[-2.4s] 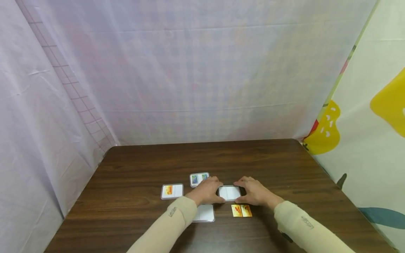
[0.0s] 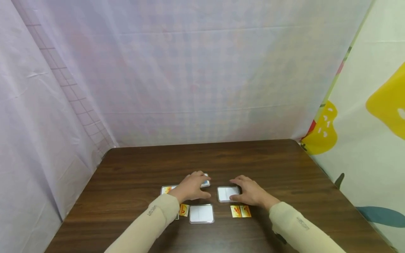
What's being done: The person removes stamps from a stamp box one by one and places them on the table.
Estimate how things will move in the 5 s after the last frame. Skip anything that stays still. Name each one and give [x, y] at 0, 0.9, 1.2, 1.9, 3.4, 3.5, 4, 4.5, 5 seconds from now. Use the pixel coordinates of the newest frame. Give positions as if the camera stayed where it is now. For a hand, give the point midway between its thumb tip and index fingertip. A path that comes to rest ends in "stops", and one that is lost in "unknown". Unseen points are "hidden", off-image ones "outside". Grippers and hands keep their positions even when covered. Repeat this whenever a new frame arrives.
left hand: [216, 185] [195, 186] [185, 187] [169, 189] [173, 190] stops
right hand: [235, 188] [217, 185] [208, 186] [194, 186] [184, 189] stops

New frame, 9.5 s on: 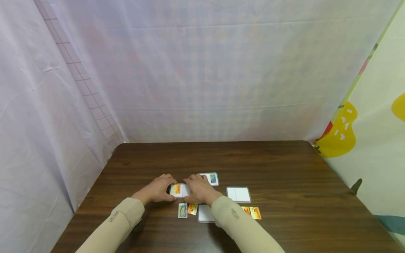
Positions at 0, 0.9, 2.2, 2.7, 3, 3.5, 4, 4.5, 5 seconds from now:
clear plastic stamp box lid: [180, 190] [181, 190] [164, 189] [152, 190] [149, 191] [144, 189] stops
left hand: [183, 189] [182, 189] [167, 186] [155, 187] [152, 187] [147, 185] [161, 180] [173, 181] [180, 184]

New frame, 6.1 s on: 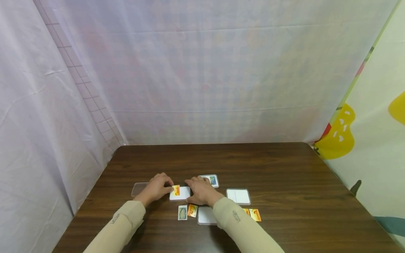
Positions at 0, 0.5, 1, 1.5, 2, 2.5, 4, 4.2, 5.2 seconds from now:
clear plastic stamp box lid: [140, 188] [140, 188] [140, 188] [140, 188] [140, 188] [140, 188] [149, 186] [156, 185] [177, 187]
yellow and red stamp: [176, 190] [175, 188] [168, 189] [161, 203] stops
left hand: [180, 187] [178, 184] [170, 187] [165, 198] [166, 197] [158, 189] [152, 186] [159, 184] [180, 187]

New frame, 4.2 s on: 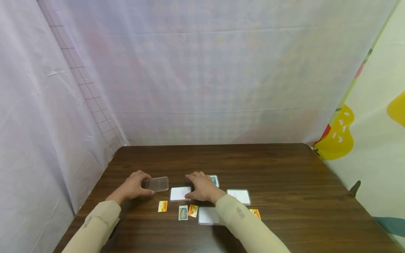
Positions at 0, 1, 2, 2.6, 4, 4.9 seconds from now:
clear plastic stamp box lid: [157, 184] [178, 187] [180, 192] [180, 193] [184, 195] [184, 195]
left hand: [160, 184] [180, 187] [182, 192] [182, 192] [196, 180] [204, 181]
right hand: [192, 184] [192, 185] [194, 190] [194, 191] [218, 180] [227, 178]

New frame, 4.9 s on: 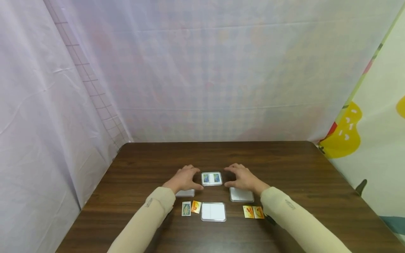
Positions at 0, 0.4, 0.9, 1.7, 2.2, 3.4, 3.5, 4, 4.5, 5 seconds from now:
right hand: [230, 175] [227, 175] [223, 175] stops

